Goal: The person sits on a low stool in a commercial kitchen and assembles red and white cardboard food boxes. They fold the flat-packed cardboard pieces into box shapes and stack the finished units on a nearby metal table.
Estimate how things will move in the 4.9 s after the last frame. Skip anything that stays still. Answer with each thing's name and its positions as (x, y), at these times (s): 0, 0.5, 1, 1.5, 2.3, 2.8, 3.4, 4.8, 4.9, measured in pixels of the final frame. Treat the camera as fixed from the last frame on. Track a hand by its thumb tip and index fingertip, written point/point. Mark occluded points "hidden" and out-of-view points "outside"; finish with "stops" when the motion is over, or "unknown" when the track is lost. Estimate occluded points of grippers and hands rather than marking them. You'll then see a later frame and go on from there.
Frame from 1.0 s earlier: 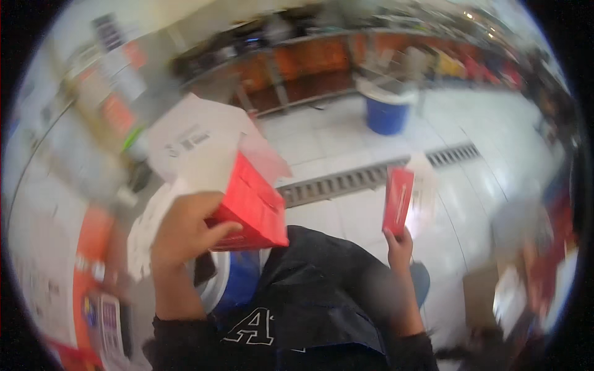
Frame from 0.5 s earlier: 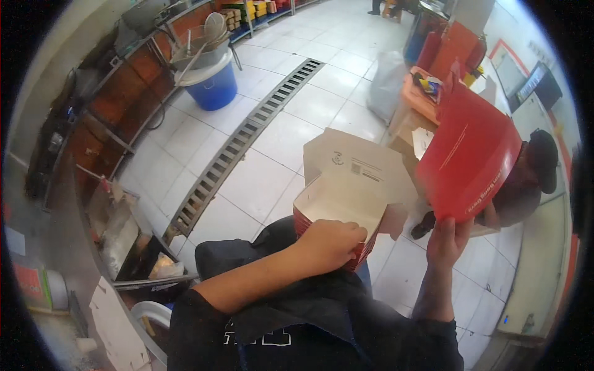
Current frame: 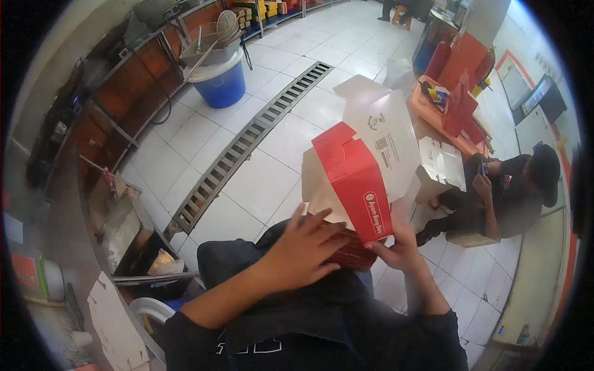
stack of red and white food boxes: (342, 243) (340, 232) (341, 244) (348, 247) (334, 253) (341, 252) (346, 253) (344, 230) (342, 228)
red and white cardboard food box: (365, 167) (373, 157) (349, 192) (361, 197) (358, 198) (351, 194) (354, 198) (341, 196) (341, 196)
left hand: (335, 267)/(348, 240) (317, 243)/(316, 217) (315, 236)/(317, 213) (330, 242)/(325, 233) (329, 253)/(326, 239) (330, 262)/(331, 255) (337, 264)/(337, 253) (313, 241)/(309, 229) (312, 234)/(306, 221)
right hand: (365, 245)/(369, 229) (367, 232)/(369, 223) (391, 224)/(394, 221) (381, 232)/(380, 209) (334, 249)/(335, 230) (327, 225)/(320, 214) (336, 234)/(324, 227) (383, 189)/(377, 187) (389, 196)/(383, 197)

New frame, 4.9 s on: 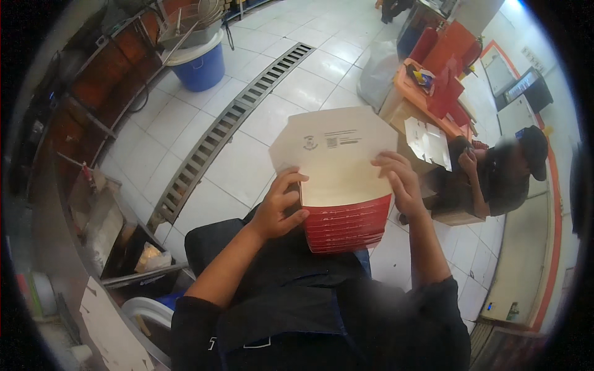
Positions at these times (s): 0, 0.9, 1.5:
stack of red and white food boxes: (342, 206) (339, 189) (81, 265)
red and white cardboard food box: (340, 173) (329, 152) (61, 217)
left hand: (312, 214)/(303, 200) (325, 200)/(302, 173) (32, 260)/(34, 238)
right hand: (388, 173)/(380, 174) (364, 207)/(377, 176) (182, 312)/(132, 307)

